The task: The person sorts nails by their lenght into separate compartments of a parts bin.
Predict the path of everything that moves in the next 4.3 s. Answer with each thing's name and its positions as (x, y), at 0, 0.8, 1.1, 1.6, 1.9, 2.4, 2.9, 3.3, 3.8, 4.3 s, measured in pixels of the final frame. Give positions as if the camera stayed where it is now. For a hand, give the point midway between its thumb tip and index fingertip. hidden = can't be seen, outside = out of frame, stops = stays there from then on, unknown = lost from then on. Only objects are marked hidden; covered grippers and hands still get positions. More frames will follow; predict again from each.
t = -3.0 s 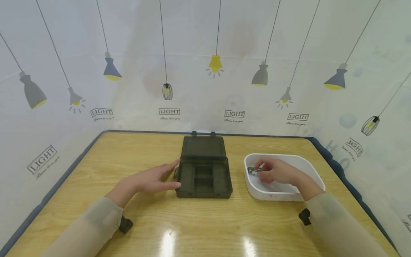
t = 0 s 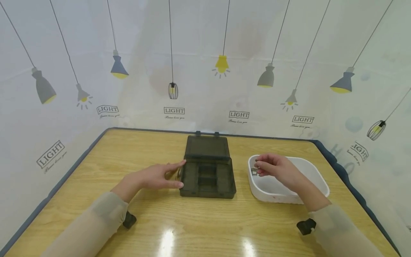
short metal nail: (256, 163) (234, 159) (234, 160) (231, 165) (223, 186) stops
right hand: (254, 162) (233, 159) (230, 160) (229, 163) (231, 163) (243, 161) (255, 162) (255, 171) (254, 174) (254, 175)

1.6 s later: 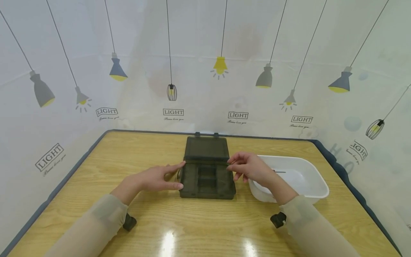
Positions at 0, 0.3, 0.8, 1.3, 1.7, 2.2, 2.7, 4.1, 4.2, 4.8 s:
short metal nail: (230, 166) (224, 187) stops
short metal nail: hidden hidden hidden hidden hidden hidden hidden (261, 164) (260, 164) (244, 159)
right hand: (228, 164) (231, 163) (243, 161) (254, 163) (255, 172) (253, 175) (253, 175) (256, 164) (255, 162) (241, 157)

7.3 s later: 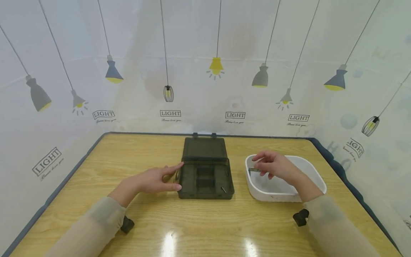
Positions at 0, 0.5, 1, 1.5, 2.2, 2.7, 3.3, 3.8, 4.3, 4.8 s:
short metal nail: hidden hidden hidden hidden (258, 176) (256, 178) (255, 178) (260, 169) (256, 162) (250, 156)
right hand: (251, 161) (251, 173) (251, 173) (252, 175) (254, 175) (254, 177) (253, 177) (256, 169) (253, 161) (246, 155)

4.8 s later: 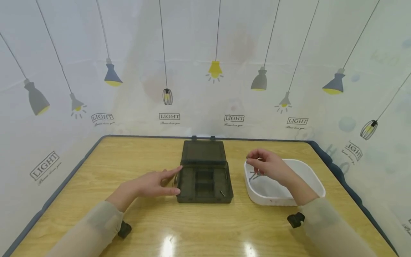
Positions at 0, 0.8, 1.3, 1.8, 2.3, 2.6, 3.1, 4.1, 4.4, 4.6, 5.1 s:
short metal nail: (249, 159) (239, 161) (231, 164) (229, 167) (225, 172) (215, 186) stops
short metal nail: hidden hidden hidden hidden hidden hidden hidden (255, 177) (257, 179) (259, 180) (261, 184)
right hand: (245, 159) (236, 160) (230, 162) (227, 165) (225, 167) (230, 164) (252, 163) (257, 178) (257, 179) (258, 180) (259, 183)

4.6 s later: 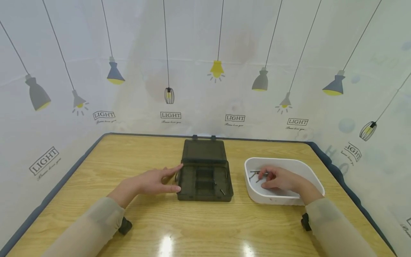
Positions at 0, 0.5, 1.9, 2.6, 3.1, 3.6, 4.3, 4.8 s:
short metal nail: (259, 180) (261, 184) (252, 166) (237, 160) (228, 163) (223, 167) (218, 174) (218, 174)
right hand: (258, 179) (259, 182) (250, 165) (235, 158) (228, 159) (225, 162) (231, 161) (251, 161)

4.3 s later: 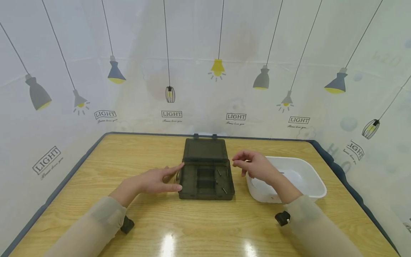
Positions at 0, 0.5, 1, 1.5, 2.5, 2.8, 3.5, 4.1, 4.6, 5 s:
short metal nail: (254, 174) (254, 174) (254, 174) (254, 174) (257, 180) (257, 180) (262, 171) (258, 165) (249, 158) (239, 157)
right hand: (233, 160) (252, 160) (257, 171) (255, 173) (257, 177) (257, 177) (258, 171) (255, 163) (246, 155) (237, 155)

